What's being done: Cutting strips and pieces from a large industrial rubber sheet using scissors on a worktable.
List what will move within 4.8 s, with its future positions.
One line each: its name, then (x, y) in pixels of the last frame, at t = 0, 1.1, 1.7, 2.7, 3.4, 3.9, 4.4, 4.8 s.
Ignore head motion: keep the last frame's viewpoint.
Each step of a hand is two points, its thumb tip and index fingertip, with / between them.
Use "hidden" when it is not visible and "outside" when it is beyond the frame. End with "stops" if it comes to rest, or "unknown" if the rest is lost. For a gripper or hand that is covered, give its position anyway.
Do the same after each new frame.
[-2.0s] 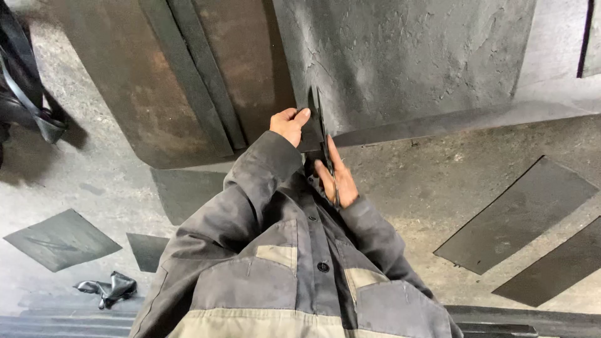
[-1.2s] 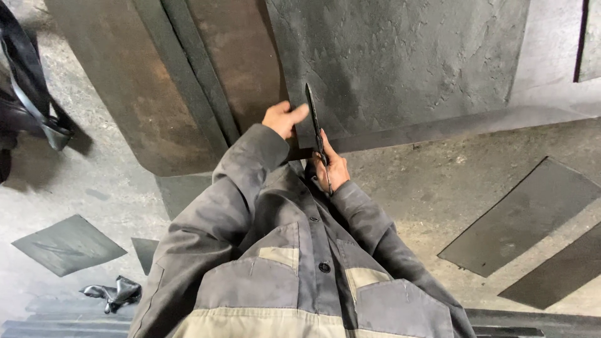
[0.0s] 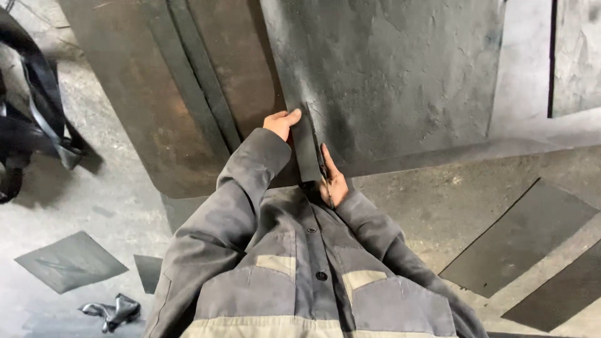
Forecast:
large metal scissors: (319, 155) (314, 125) (308, 116) (306, 100) (303, 73) (299, 79) (293, 34) (293, 34)
large textured rubber sheet: (390, 77) (396, 72) (393, 72) (397, 69) (399, 67) (392, 68) (402, 65) (403, 69)
long dark rubber strip: (306, 150) (310, 148) (298, 135) (296, 120) (299, 106) (294, 99) (296, 85) (296, 83)
left hand: (297, 110)/(291, 112) (294, 97)/(292, 98) (292, 103)/(297, 105) (290, 79)/(295, 82) (283, 50)/(288, 56) (267, 15)/(261, 22) (273, 21)/(278, 28) (274, 26)/(278, 31)
right hand: (316, 172)/(324, 144) (305, 156)/(316, 124) (300, 139)/(312, 111) (300, 124)/(310, 94) (295, 100)/(306, 70) (294, 105)/(305, 75) (288, 75)/(301, 42) (288, 75)/(301, 39)

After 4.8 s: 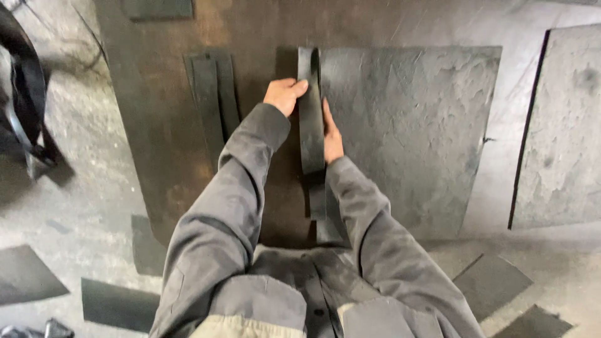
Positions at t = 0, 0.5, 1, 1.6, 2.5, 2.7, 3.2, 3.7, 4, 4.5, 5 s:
large metal scissors: (320, 94) (318, 93) (302, 102) (222, 33) (299, 93) (337, 167) (353, 233) (343, 243) (344, 242) (344, 235) (346, 234)
large textured rubber sheet: (404, 143) (398, 143) (398, 143) (398, 143) (398, 143) (398, 143) (397, 164) (393, 181) (400, 185) stops
long dark rubber strip: (311, 133) (300, 143) (273, 173) (225, 140) (229, 133) (232, 134) (261, 147) stops
left hand: (305, 83)/(306, 87) (297, 92)/(302, 97) (279, 194)/(289, 181) (251, 215)/(254, 211) (252, 215)/(229, 200) (257, 215)/(234, 197) (324, 200)/(311, 192) (322, 194)/(318, 195) (329, 195)/(328, 197) (328, 193)/(324, 193) (329, 194)/(330, 197)
right hand: (309, 126)/(325, 99) (313, 122)/(322, 101) (273, 157)/(289, 113) (202, 49)/(202, 15) (284, 110)/(300, 87) (324, 182)/(331, 165) (348, 252)/(351, 234) (342, 262)/(344, 244) (344, 267)/(347, 249) (341, 251)/(343, 233) (343, 248)/(341, 228)

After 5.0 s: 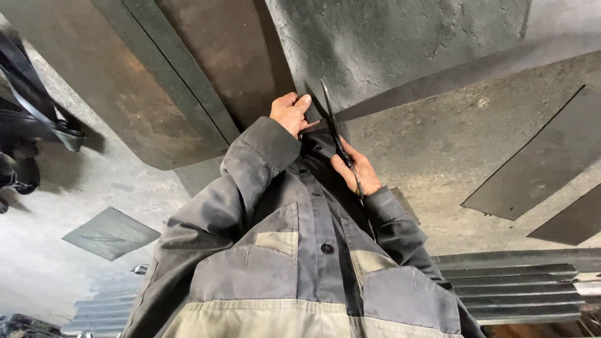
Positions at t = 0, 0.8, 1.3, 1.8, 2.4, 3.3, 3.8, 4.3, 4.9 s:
large metal scissors: (339, 141) (333, 135) (328, 137) (321, 114) (320, 114) (311, 94) (299, 59) (302, 68) (299, 38)
large textured rubber sheet: (399, 45) (398, 39) (390, 35) (390, 24) (394, 16) (390, 5) outside outside outside
long dark rubber strip: hidden hidden hidden hidden (305, 102) (302, 102) (302, 98) (296, 92) (296, 74)
left hand: (307, 95)/(313, 99) (307, 96)/(314, 97) (297, 80)/(296, 81) (301, 88)/(302, 91) (291, 59)/(295, 65) (294, 68)/(299, 72) (287, 57)/(293, 59) (283, 44)/(289, 48) (282, 33)/(289, 35)
right hand: (333, 159)/(337, 135) (331, 154)/(335, 136) (326, 159)/(334, 134) (318, 133)/(326, 102) (317, 138)/(325, 106) (314, 121)/(317, 81) (292, 98)/(302, 55) (299, 98)/(308, 61) (290, 73)/(303, 32)

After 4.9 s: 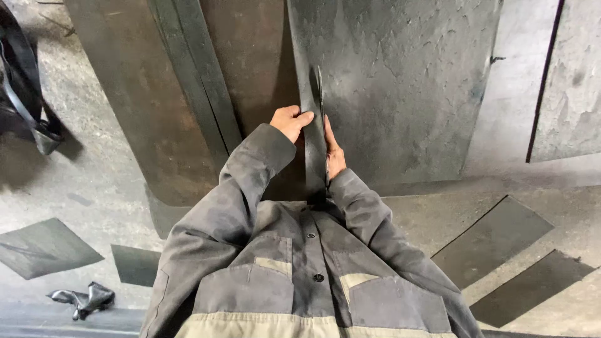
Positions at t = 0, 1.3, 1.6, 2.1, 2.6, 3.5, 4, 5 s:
large metal scissors: (323, 120) (320, 87) (319, 91) (316, 52) (314, 85) (317, 39) (327, 46) hidden
large textured rubber sheet: (399, 92) (405, 73) (398, 67) (404, 69) (396, 70) (405, 71) stops
long dark rubber strip: (315, 146) (309, 112) (306, 102) (308, 93) (301, 85) (296, 79) (301, 71) (246, 145)
left hand: (311, 114)/(314, 115) (307, 82)/(312, 84) (299, 40)/(305, 48) (301, 48)/(305, 55) outside/(299, 19) (297, 13)/(301, 22) (303, 10)/(307, 17) (271, 206)/(279, 198)
right hand: (311, 144)/(326, 115) (309, 119)/(323, 89) (306, 122)/(324, 92) (306, 95)/(317, 65) (305, 97)/(317, 65) (308, 58)/(318, 26) (323, 64)/(326, 26) (214, 90)/(208, 38)

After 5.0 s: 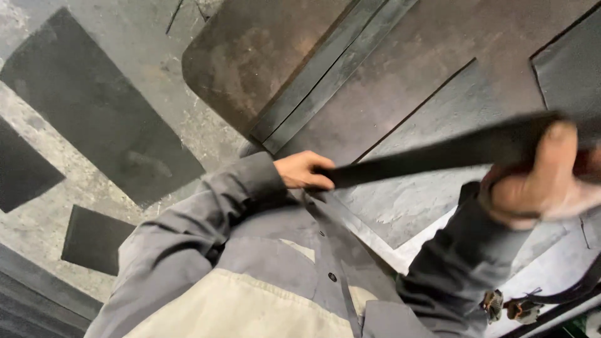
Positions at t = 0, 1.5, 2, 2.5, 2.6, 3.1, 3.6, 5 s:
large metal scissors: hidden (399, 164) (328, 151) (332, 122) (340, 135) (310, 154) (301, 154) (317, 135)
large textured rubber sheet: (427, 160) (427, 160) (427, 160) (427, 160) (427, 160) (405, 100) (393, 124) (382, 126)
long dark rubber strip: (441, 155) (371, 79) hidden hidden hidden outside stops
left hand: (331, 187)/(332, 184) (261, 96)/(249, 74) unknown
right hand: (538, 136)/(579, 117) (372, 167)/(384, 163) (315, 152)/(316, 152) (315, 125)/(322, 130) (326, 138)/(329, 141) (297, 163)/(306, 155) (294, 165)/(299, 155) (311, 143)/(314, 133)

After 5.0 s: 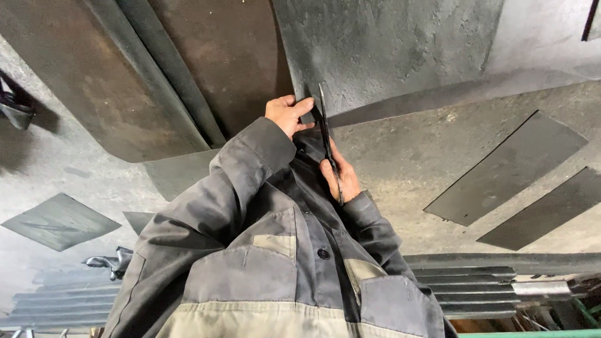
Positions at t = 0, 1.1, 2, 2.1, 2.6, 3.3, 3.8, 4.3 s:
large metal scissors: (328, 141) (326, 144) (320, 117) (319, 121) (311, 107) (309, 113) (311, 89) (312, 94)
large textured rubber sheet: (385, 52) (375, 38) (386, 27) (386, 26) (374, 33) (374, 34) (376, 26) (380, 20)
left hand: (310, 100)/(313, 100) (304, 93)/(308, 97) (304, 84)/(309, 86) (301, 71)/(305, 74) (294, 86)/(298, 91) (292, 79)/(298, 81) (297, 89)/(292, 76) (284, 105)/(271, 67)
right hand: (323, 161)/(328, 137) (321, 164)/(333, 136) (316, 142)/(324, 113) (314, 145)/(325, 114) (311, 136)/(319, 101) (305, 142)/(318, 109) (297, 129)/(309, 89) (300, 122)/(307, 88)

